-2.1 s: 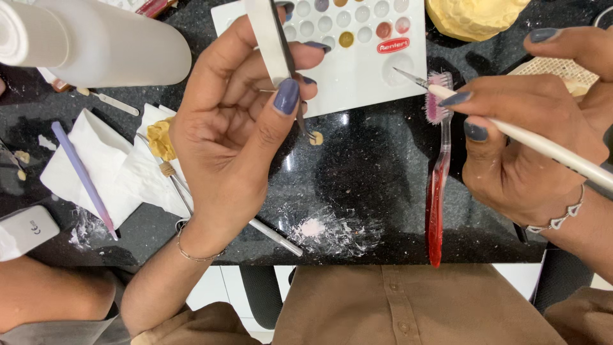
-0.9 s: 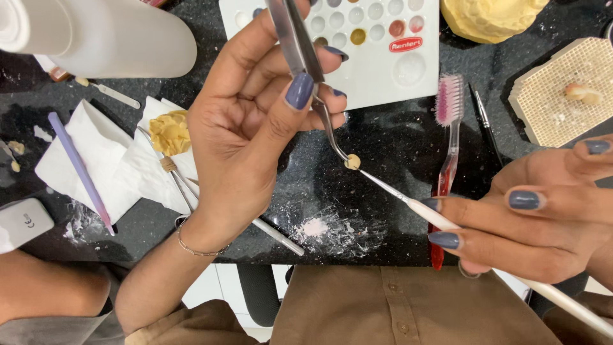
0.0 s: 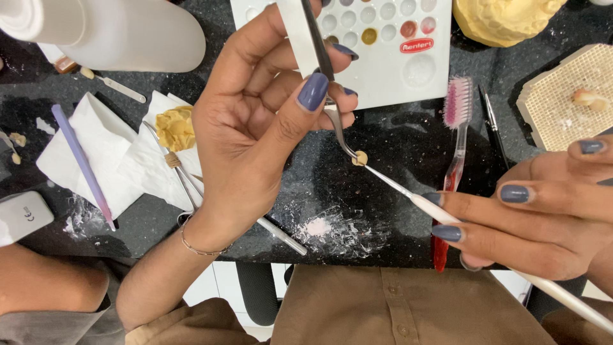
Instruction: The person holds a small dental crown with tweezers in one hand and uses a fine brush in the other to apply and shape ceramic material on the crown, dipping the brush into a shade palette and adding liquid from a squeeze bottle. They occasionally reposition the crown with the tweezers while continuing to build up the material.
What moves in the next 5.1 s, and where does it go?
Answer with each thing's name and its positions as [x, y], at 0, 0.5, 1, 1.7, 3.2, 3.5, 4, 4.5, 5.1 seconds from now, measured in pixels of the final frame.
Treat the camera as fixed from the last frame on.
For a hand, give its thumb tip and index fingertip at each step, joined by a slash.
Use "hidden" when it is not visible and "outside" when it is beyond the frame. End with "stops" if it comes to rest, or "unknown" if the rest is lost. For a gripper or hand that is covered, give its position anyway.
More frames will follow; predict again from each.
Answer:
curved metal tweezers: [311, 56] [317, 53] [320, 55] [324, 60] [315, 62] [310, 60] stops
left hand: [313, 91]/[297, 12] [321, 92]/[306, 16] [321, 95]/[304, 23] [331, 101]/[303, 17] [310, 92]/[291, 12] [304, 90]/[285, 8] [310, 88]/[285, 6] [312, 94]/[288, 9] [314, 94]/[289, 9]
right hand: [459, 246]/[472, 221] [469, 239]/[481, 218] [477, 245]/[487, 235] [470, 251]/[477, 225] [488, 257]/[493, 234] [474, 255]/[483, 230] [493, 251]/[496, 227] [469, 257]/[471, 225] [466, 247]/[466, 225]

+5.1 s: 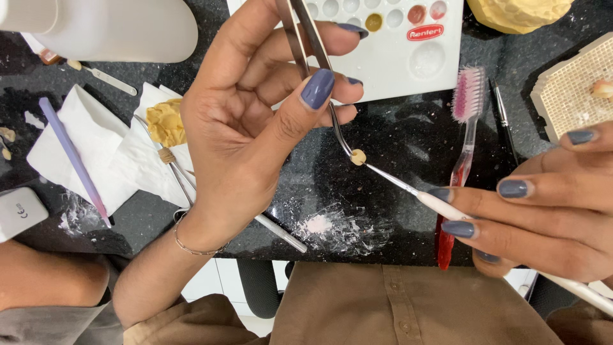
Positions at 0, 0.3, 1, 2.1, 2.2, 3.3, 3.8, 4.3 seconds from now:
curved metal tweezers: [308, 53] [310, 53] [308, 51] [269, 62] [274, 63] [282, 61] stops
small beige dental crown: [358, 157] [358, 156] [359, 158] [360, 177] [363, 180] [359, 173] [377, 170] [375, 166]
white-handled fine brush: [496, 244] [498, 246] [515, 248] [520, 183] [511, 177] [507, 180] [501, 180] [529, 173]
left hand: [314, 86]/outside [317, 86]/outside [311, 85]/outside [285, 79]/[289, 52] [289, 83]/[290, 56] [294, 89]/[294, 53] [294, 84]/[293, 43] [297, 80]/[294, 49]
right hand: [471, 245]/[471, 222] [475, 254]/[477, 228] [482, 260]/[485, 237] [495, 217]/[516, 227] [497, 212]/[518, 221] [499, 216]/[516, 219] [495, 201]/[516, 204] [504, 191]/[524, 195]

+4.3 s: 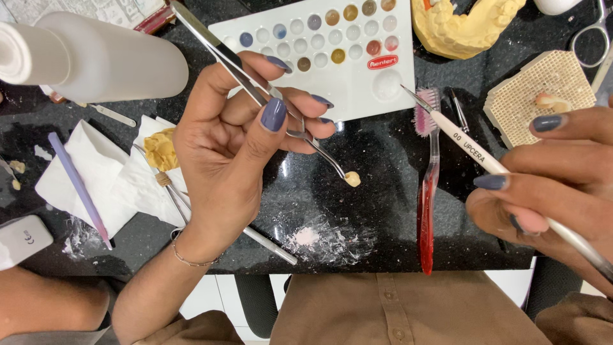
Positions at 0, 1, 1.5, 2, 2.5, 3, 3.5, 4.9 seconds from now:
curved metal tweezers: [260, 89] [254, 82] [255, 80] [255, 80] [257, 79] [252, 77] [249, 73] [255, 73]
small beige dental crown: [352, 178] [349, 167] [349, 165] [347, 162] [346, 156] [335, 165] stops
white-handled fine brush: [505, 177] [504, 185] [488, 246] [484, 243] [477, 241] [473, 246] [463, 249] [462, 247]
left hand: [276, 107]/[274, 79] [270, 96]/[267, 67] [275, 104]/[269, 69] [275, 104]/[268, 68] [273, 101]/[262, 61] [277, 104]/[264, 72] stops
right hand: [484, 195]/[502, 199] [485, 213]/[498, 212] [520, 272]/[521, 260] [535, 279]/[520, 258] [520, 289]/[501, 258] [491, 271]/[496, 265] [497, 294]/[485, 265] [478, 281]/[485, 270]

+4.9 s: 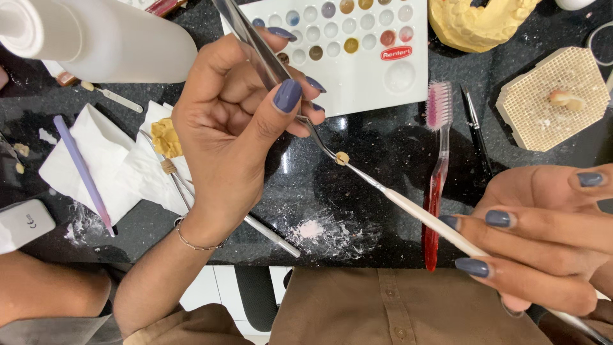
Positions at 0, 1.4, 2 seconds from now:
left hand: [286, 92]/[275, 56] [280, 90]/[270, 40] [282, 90]/[273, 37]
right hand: [481, 280]/[489, 269] [500, 293]/[492, 265] [486, 279]/[491, 263]

